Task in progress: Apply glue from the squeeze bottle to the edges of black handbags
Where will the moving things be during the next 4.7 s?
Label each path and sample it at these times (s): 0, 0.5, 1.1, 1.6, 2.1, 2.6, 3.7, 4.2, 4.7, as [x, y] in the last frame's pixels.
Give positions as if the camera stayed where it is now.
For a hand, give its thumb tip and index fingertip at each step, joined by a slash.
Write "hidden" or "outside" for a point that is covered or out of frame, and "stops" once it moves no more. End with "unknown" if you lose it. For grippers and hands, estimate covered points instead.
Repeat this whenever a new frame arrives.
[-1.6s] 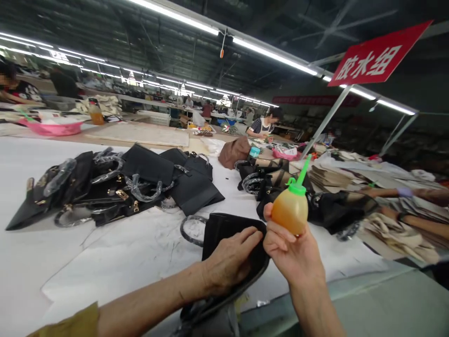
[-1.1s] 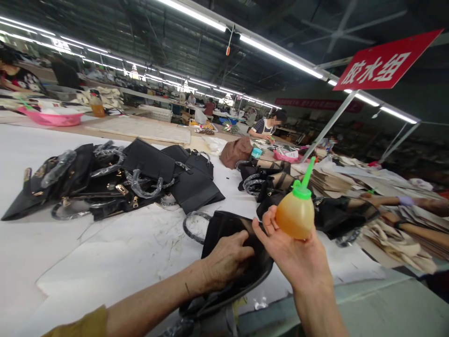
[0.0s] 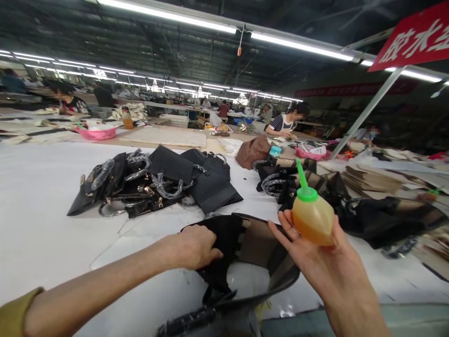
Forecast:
glue squeeze bottle with green nozzle: [313, 217] [309, 226] [313, 231] [323, 252] [273, 259] [266, 256] [265, 269] [269, 274] [277, 271]
black handbag with tan interior: [239, 270] [245, 260] [247, 261] [203, 271] [151, 313] [155, 306] [154, 311] [154, 312] [156, 308]
left hand: [222, 258]/[211, 256] [249, 237]/[227, 224] [239, 227]/[244, 227] [222, 207]/[227, 209] [193, 241]/[200, 242] stops
right hand: [331, 211]/[303, 205] [326, 216]/[304, 214] [329, 220]/[305, 215] [336, 256]/[314, 236] [274, 267]/[284, 232] [283, 257]/[270, 254] [284, 274]/[268, 263] [276, 275]/[270, 268] [288, 275]/[280, 266]

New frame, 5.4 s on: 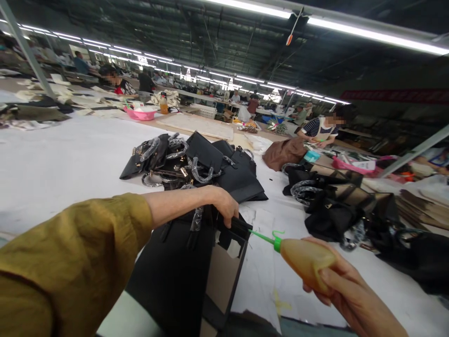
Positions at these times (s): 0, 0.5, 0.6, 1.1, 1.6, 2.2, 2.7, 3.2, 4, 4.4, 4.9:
glue squeeze bottle with green nozzle: [305, 261] [305, 268] [304, 271] [303, 270] [302, 269] [294, 269] [290, 264] [295, 268] [307, 260] [298, 265] [298, 268]
right hand: [317, 262]/[306, 240] [314, 273]/[305, 246] [313, 279]/[301, 250] [312, 277]/[301, 249] [310, 276]/[301, 251] [309, 266]/[296, 260] [299, 273]/[298, 249] [300, 271]/[301, 261] [312, 263]/[317, 249] [303, 270]/[308, 254] [304, 273]/[307, 256]

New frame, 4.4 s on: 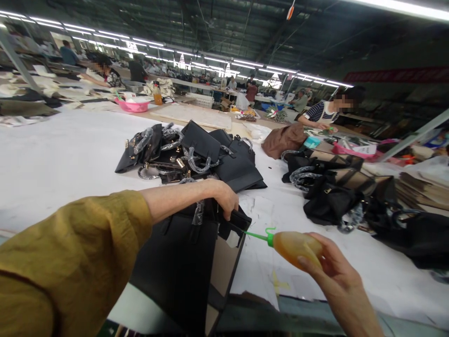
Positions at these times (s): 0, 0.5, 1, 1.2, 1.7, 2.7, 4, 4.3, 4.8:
glue squeeze bottle with green nozzle: [296, 248] [297, 251] [294, 274] [292, 281] [299, 253] [281, 249] [275, 264] [272, 269] [278, 270]
black handbag with tan interior: [189, 265] [191, 263] [192, 260] [192, 258] [205, 221] [208, 226] [200, 257] [195, 266] [191, 271]
left hand: [227, 220]/[231, 222] [228, 221]/[232, 222] [228, 220]/[233, 222] [227, 218]/[232, 221] [235, 192]/[241, 192] [232, 211]/[231, 206] [216, 241]/[214, 236] [210, 250]/[213, 246] [207, 255]/[210, 250]
right hand: [301, 253]/[306, 237] [302, 255]/[306, 239] [300, 280]/[302, 259] [297, 289]/[299, 265] [306, 259]/[309, 238] [281, 256]/[284, 240] [278, 268]/[280, 251] [274, 272]/[277, 255] [280, 269]/[282, 257]

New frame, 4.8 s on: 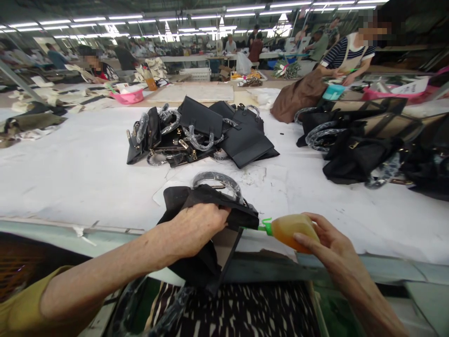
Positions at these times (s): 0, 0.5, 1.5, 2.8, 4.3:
glue squeeze bottle with green nozzle: [293, 231] [287, 238] [287, 249] [293, 291] hidden
black handbag with tan interior: [205, 239] [205, 238] [206, 237] [206, 238] [207, 205]
left hand: [217, 224]/[221, 220] [219, 222]/[222, 218] [218, 225]/[225, 217] [220, 225]/[223, 217] [224, 186]/[221, 184]
right hand: [294, 230]/[296, 220] [288, 237]/[290, 217] [289, 248]/[292, 233] [296, 298]/[290, 267] unknown

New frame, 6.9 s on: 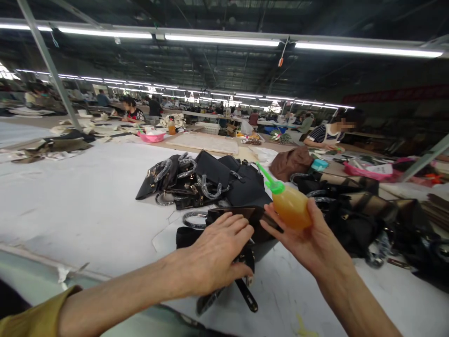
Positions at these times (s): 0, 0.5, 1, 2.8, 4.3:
glue squeeze bottle with green nozzle: [291, 206] [284, 203] [279, 212] [294, 219] [325, 268]
black handbag with tan interior: [228, 248] [228, 246] [225, 248] [234, 242] [214, 269]
left hand: [252, 271]/[256, 235] [239, 261]/[224, 255] [215, 230]/[206, 235] [219, 204]/[221, 197] [239, 221]/[242, 224]
right hand: [305, 197]/[287, 194] [299, 193]/[275, 194] [287, 202]/[273, 200] [307, 206]/[288, 205] [338, 280]/[328, 246]

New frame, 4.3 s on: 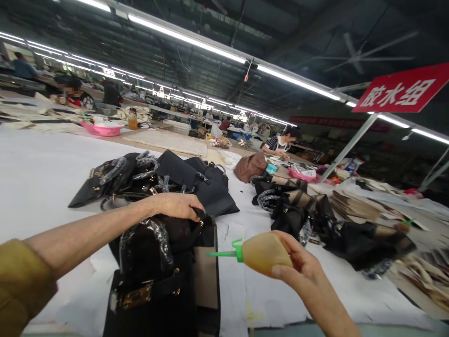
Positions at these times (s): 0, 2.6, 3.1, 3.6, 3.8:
glue squeeze bottle with green nozzle: [265, 254] hidden [259, 274] [257, 284] [256, 289]
black handbag with tan interior: [167, 276] [151, 299] stops

